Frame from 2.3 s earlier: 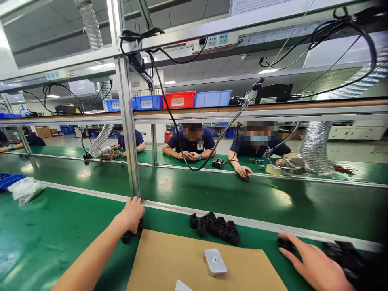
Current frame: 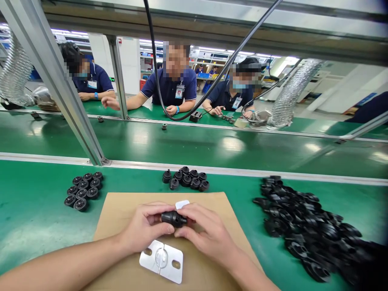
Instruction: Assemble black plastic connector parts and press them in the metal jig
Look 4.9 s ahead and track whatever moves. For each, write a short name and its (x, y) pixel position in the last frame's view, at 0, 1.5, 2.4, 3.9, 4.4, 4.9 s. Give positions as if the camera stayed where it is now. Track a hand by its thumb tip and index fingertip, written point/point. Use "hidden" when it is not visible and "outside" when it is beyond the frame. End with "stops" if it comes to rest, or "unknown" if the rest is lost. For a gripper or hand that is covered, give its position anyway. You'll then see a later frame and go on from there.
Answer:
left hand: (176, 229)/(176, 209) (174, 227)/(176, 211) (174, 229)/(174, 211) (175, 230)/(175, 211) (165, 217)/(170, 199) (168, 220)/(169, 201)
right hand: (176, 230)/(177, 215) (179, 226)/(176, 211) (186, 220)/(174, 215) (190, 225)/(179, 214) (188, 222)/(181, 211) (185, 220)/(182, 208)

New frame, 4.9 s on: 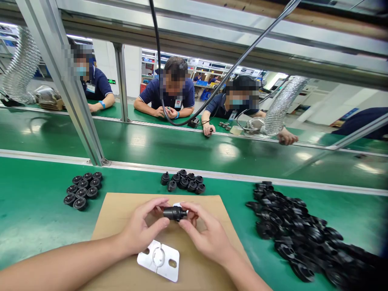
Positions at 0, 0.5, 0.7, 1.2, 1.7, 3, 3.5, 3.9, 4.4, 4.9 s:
slotted metal jig base: (158, 259) (162, 260) (175, 247) (179, 237) (179, 236) (181, 246) (175, 225) (172, 223) stops
square metal press block: (178, 205) (178, 205) (178, 205) (178, 205) (178, 205) (181, 211) (193, 199) (183, 218) (181, 219) (180, 220)
round black connector cap: (168, 213) (182, 213) (184, 217) (182, 227) (180, 229) (181, 246) (175, 225) hidden hidden hidden
black connector housing: (178, 213) (188, 207) (188, 210) (184, 219) (181, 222) (182, 241) (176, 220) hidden hidden hidden
left hand: (166, 220)/(168, 201) (146, 279)/(171, 216) (161, 257)/(175, 214) (169, 235)/(169, 208) (169, 230)/(167, 203) (173, 252)/(178, 222) (165, 229)/(168, 208) stops
right hand: (183, 220)/(180, 208) (193, 201)/(187, 201) (194, 204)/(187, 204) (187, 214)/(178, 210) (185, 214)/(176, 213) (180, 218)/(181, 202) (195, 210)/(197, 190) (189, 231)/(186, 206) (186, 232)/(179, 211) (181, 243)/(179, 203)

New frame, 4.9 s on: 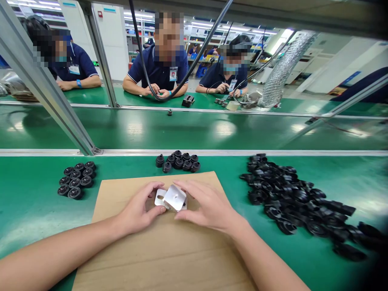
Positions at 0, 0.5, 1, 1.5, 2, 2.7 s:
right hand: (177, 217)/(174, 182) (179, 214)/(173, 181) (177, 217)/(175, 179) (178, 214)/(176, 178) (178, 216)/(176, 177) (174, 213)/(172, 174)

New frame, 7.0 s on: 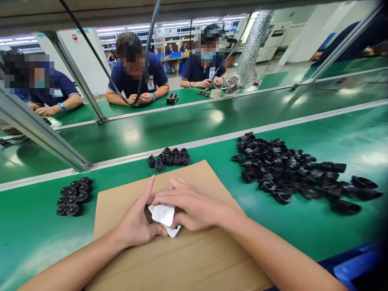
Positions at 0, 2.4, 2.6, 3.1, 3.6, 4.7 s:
slotted metal jig base: (167, 226) (162, 207) (165, 210) (171, 209) (167, 204) (166, 208)
square metal press block: (163, 214) (191, 185) stops
black connector with stem: (186, 160) (186, 160) (186, 160) (194, 160) (175, 183) (168, 196)
left hand: (173, 232)/(151, 176) (172, 246)/(186, 229) (159, 211)/(165, 193) (162, 223)/(165, 190) (161, 209)/(159, 185) (161, 207)/(162, 186)
right hand: (174, 217)/(153, 210) (191, 165)/(189, 163) (191, 156)/(189, 152) (198, 151)/(195, 155) (181, 174)/(175, 176) (171, 200)/(161, 187)

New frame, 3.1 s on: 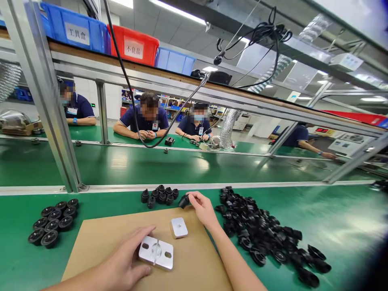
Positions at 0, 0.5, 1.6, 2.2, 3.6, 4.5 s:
slotted metal jig base: (156, 252) (154, 245) (154, 250) (155, 250) (153, 244) (151, 245)
square metal press block: (179, 227) (179, 227) (179, 227) (179, 227) (167, 221) (156, 235)
black connector with stem: (184, 201) (166, 222) (158, 235) (158, 236) (155, 239) hidden
left hand: (144, 271)/(154, 228) (148, 250)/(149, 222) (150, 246)/(152, 223) (151, 246)/(152, 223) (145, 253)/(152, 224) (145, 253)/(151, 223)
right hand: (189, 193)/(185, 197) (174, 213)/(167, 214) (160, 240)/(154, 223) (159, 245)/(153, 224) (173, 230)/(171, 203) (162, 244)/(151, 227)

